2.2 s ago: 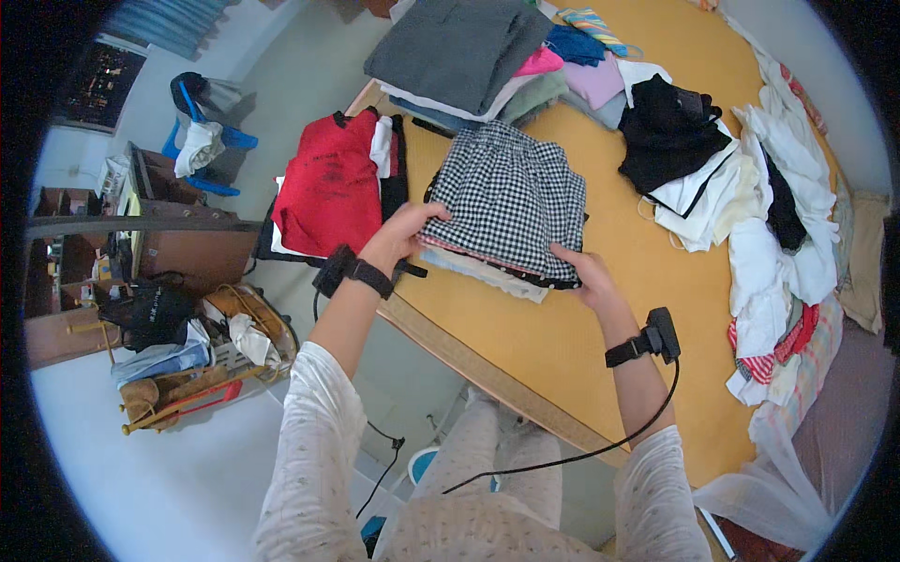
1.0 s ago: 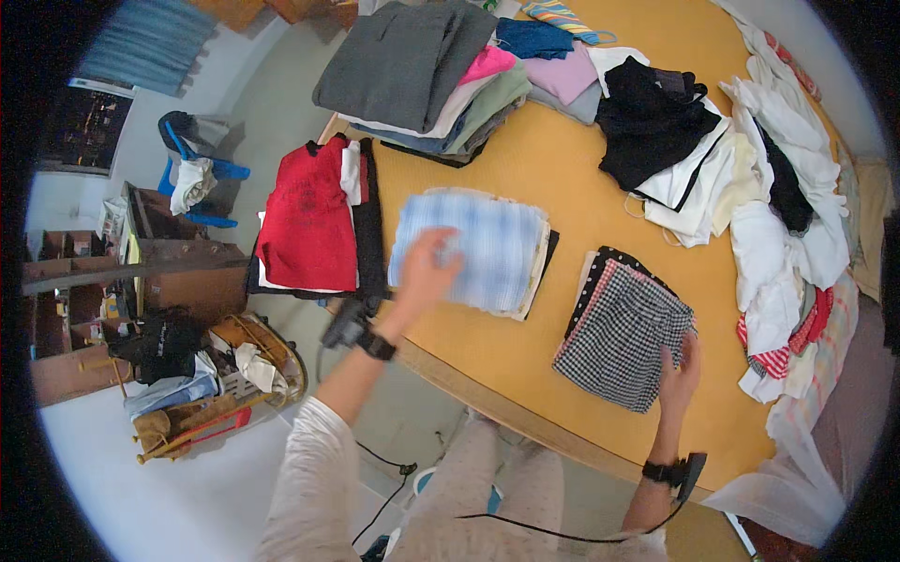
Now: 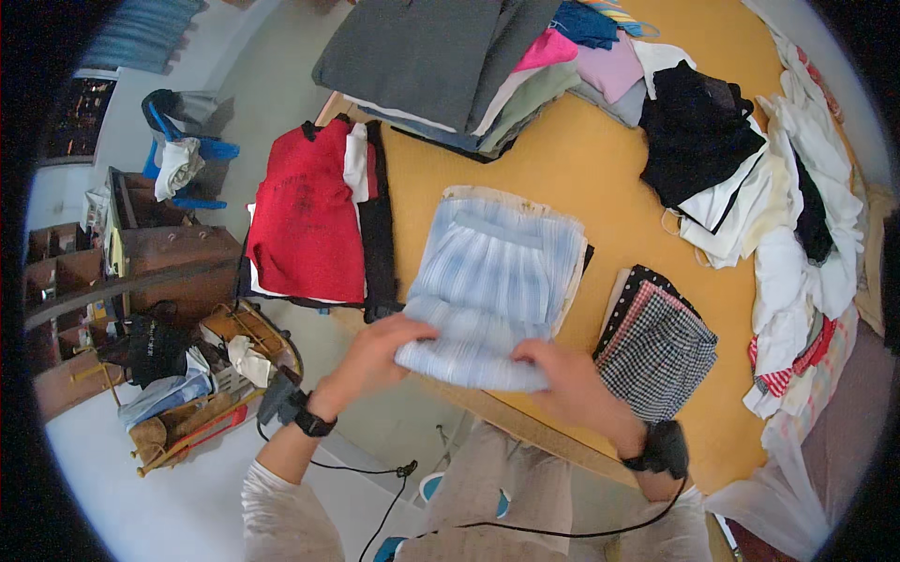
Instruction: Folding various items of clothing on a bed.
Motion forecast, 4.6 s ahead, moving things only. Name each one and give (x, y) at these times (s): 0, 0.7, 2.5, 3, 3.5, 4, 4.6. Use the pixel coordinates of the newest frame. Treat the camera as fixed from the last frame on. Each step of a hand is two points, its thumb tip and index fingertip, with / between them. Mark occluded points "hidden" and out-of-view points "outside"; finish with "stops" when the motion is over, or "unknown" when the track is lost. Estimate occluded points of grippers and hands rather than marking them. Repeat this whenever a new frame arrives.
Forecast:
light blue plaid skirt: (489, 292) (491, 294) (481, 342) (488, 323) (486, 324) (492, 316) (489, 318)
left hand: (411, 357)/(431, 336) (434, 345)/(436, 318) (434, 512)/(446, 498) (446, 406)/(438, 372) (425, 406)/(410, 386) (428, 411)/(440, 393) (406, 382)/(431, 367)
right hand: (532, 386)/(522, 358) (507, 383)/(500, 367) (490, 519)/(476, 501) (493, 409)/(497, 384) (506, 388)/(517, 359) (522, 399)/(498, 387) (520, 382)/(507, 369)

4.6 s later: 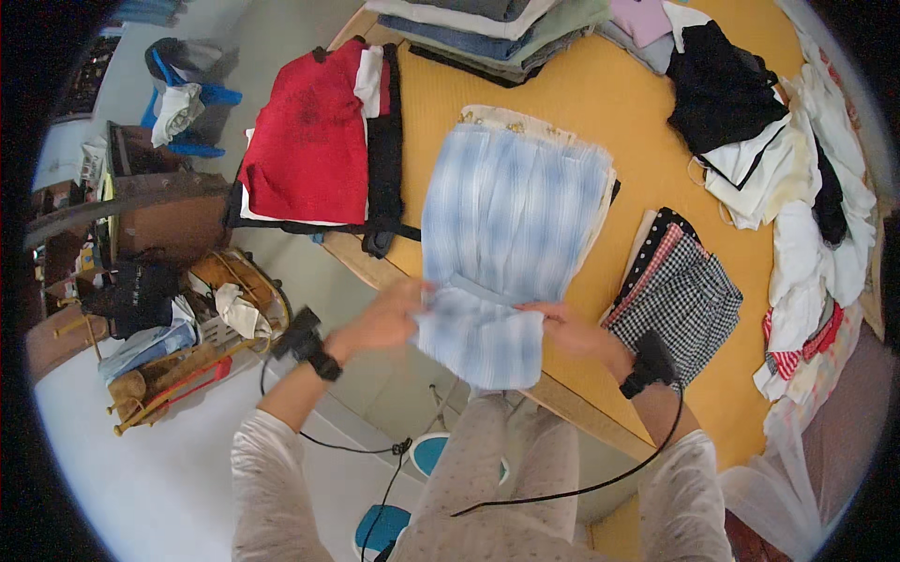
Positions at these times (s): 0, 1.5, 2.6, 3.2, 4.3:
light blue plaid skirt: (506, 250) (514, 213) (525, 338) (580, 311) (580, 311)
cream skirt with yellow flowers: (527, 124) (527, 124) (527, 124) (531, 188) (518, 240)
left hand: (407, 320)/(437, 302) (430, 214)/(437, 228) (480, 361)/(464, 339) (481, 151)/(489, 123) (446, 323)/(456, 298)
right hand: (534, 329)/(520, 313) (552, 256)/(560, 258) (556, 379)/(569, 367) (587, 188)/(595, 160) (542, 352)/(540, 327)

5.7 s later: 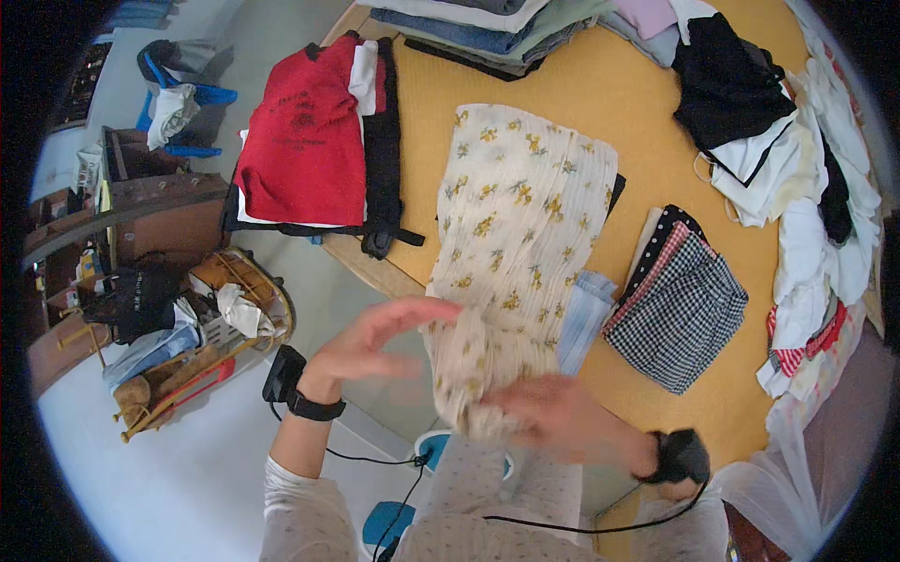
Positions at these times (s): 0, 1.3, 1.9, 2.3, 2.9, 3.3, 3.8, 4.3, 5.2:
light blue plaid skirt: (585, 316) (585, 316) (585, 316) (585, 316) (585, 316) (585, 316) (529, 329) (528, 330) (534, 180)
cream skirt with yellow flowers: (513, 253) (510, 249) (506, 248) (526, 227) (529, 192) (520, 192) (517, 187) (517, 187) hidden
left hand: (424, 369)/(452, 312) (446, 355)/(434, 329) (424, 381)/(436, 352) (440, 268)/(456, 239) (456, 146)/(433, 143) (457, 196)/(452, 207) (443, 303)/(422, 288) (481, 328)/(469, 310) (471, 172)/(464, 147)
right hand: (508, 441)/(481, 402) (534, 356)/(545, 308) (531, 408)/(522, 386) (603, 316)/(596, 295) (630, 188)/(622, 189) (559, 250)/(576, 249) (554, 362)/(579, 351) (550, 347)/(565, 342) (577, 206)/(587, 190)

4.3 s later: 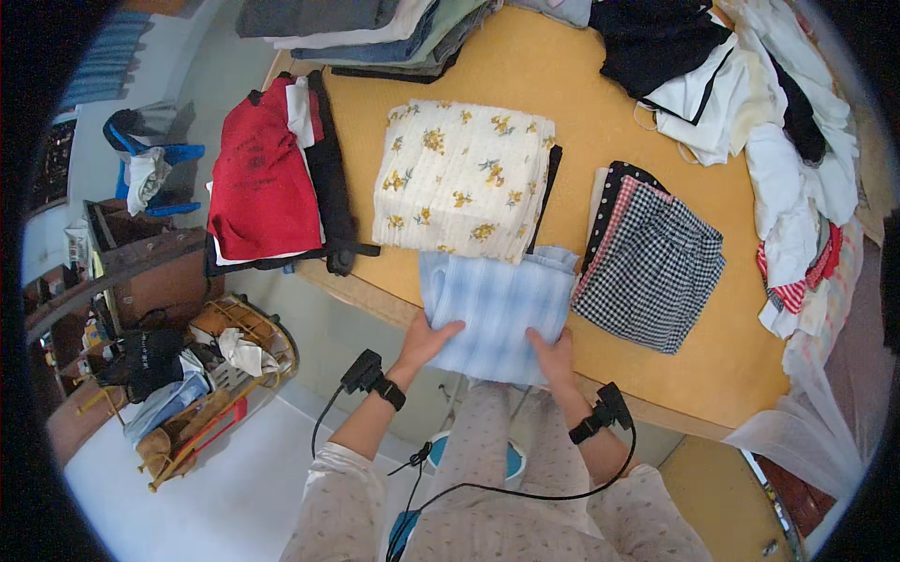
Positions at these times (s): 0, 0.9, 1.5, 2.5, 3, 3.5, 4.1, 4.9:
stack of folded shorts with gingham pair on top: (652, 264) (652, 264) (652, 264) (641, 263) (645, 263) (678, 261) (445, 162) (448, 171)
light blue plaid skirt: (495, 316) (455, 171) (462, 176) (469, 179) (469, 179) (469, 179) hidden hidden
left hand: (456, 323)/(444, 309) (400, 177)/(395, 156) (414, 168)/(397, 150) (601, 281)/(563, 262) (604, 261)/(576, 262) (638, 237)/(615, 226) (343, 185)/(357, 180) (369, 183)/(380, 179)
right hand: (531, 331)/(547, 323) (510, 185)/(521, 168) (518, 179)/(538, 166) (671, 306)/(680, 304) (673, 297)/(667, 296) (709, 290)/(708, 276) (532, 197)/(536, 182) (518, 190)/(532, 177)

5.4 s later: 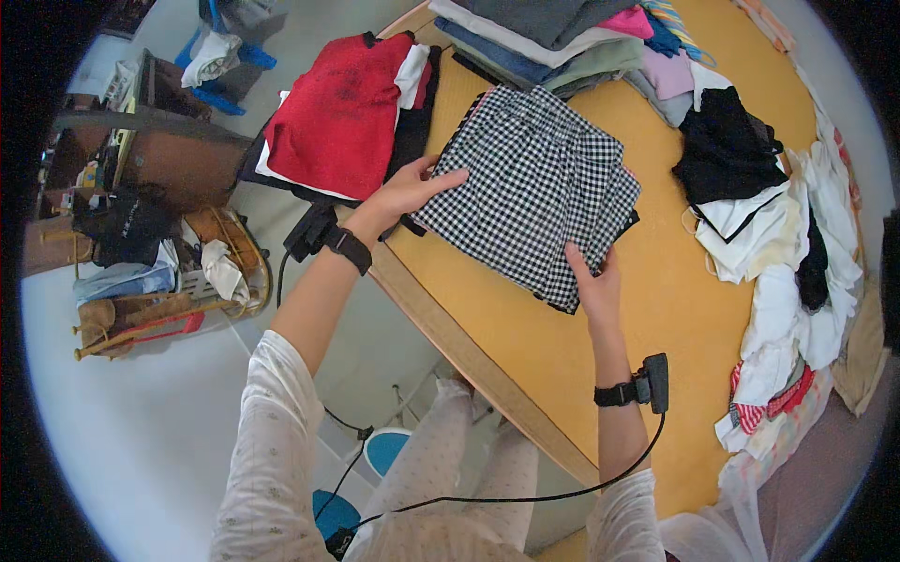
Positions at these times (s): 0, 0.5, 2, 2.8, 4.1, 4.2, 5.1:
stack of folded shorts with gingham pair on top: (527, 194) (575, 211) stops
white skirt with elastic waistband: (840, 256) (840, 256) (840, 256) (819, 372) (720, 458) (720, 462) (807, 527)
left hand: (464, 173)/(445, 165) (445, 156)/(434, 113) (645, 397)/(675, 353) (651, 389)/(677, 355) (723, 444)/(727, 438) (720, 455)/(725, 450) unknown
right hand: (572, 245)/(601, 233) (619, 274)/(655, 273) (778, 368)/(797, 368) (779, 407)/(781, 400) (736, 447)/(755, 434) (736, 451)/(757, 435) unknown

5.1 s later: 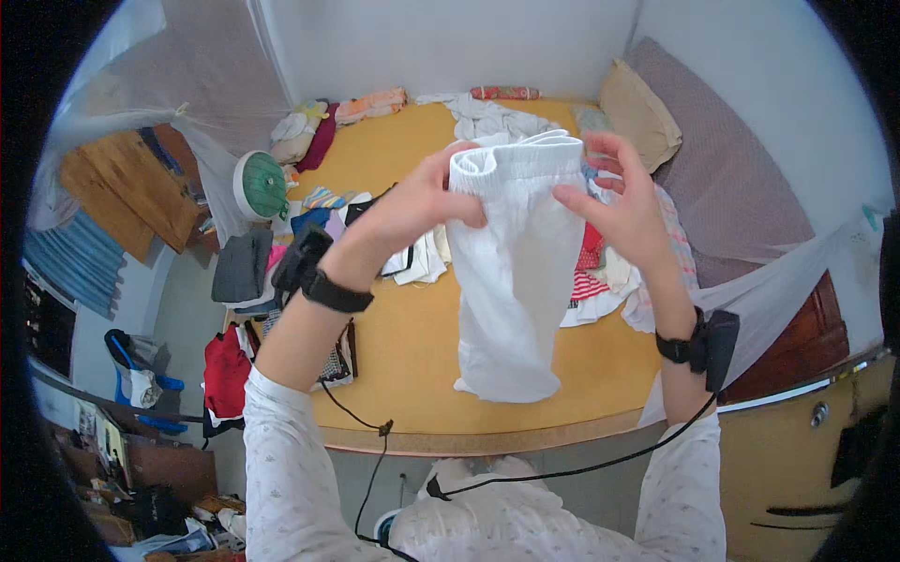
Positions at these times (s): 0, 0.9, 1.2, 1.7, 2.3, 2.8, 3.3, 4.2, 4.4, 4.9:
white skirt with elastic waistband: (512, 264) (471, 250) (489, 255) (501, 213) (490, 186) (509, 180) (507, 236) (501, 215) (493, 207) (525, 231)
left hand: (481, 218)/(502, 160) (533, 74)/(502, 34) (448, 77)/(471, 66) (326, 27)/(334, 12) outside outside (416, 15)/(425, 22) (475, 48)/(476, 6) (398, 202)/(390, 134) (429, 373)/(410, 338)
right hand: (563, 186)/(579, 145) (516, 21)/(511, 40) (570, 74)/(553, 70) (689, 37)/(677, 17) (690, 26)/(685, 9) (717, 36)/(710, 31) (617, 30)/(622, 50) (559, 50)/(533, 3) outside unknown

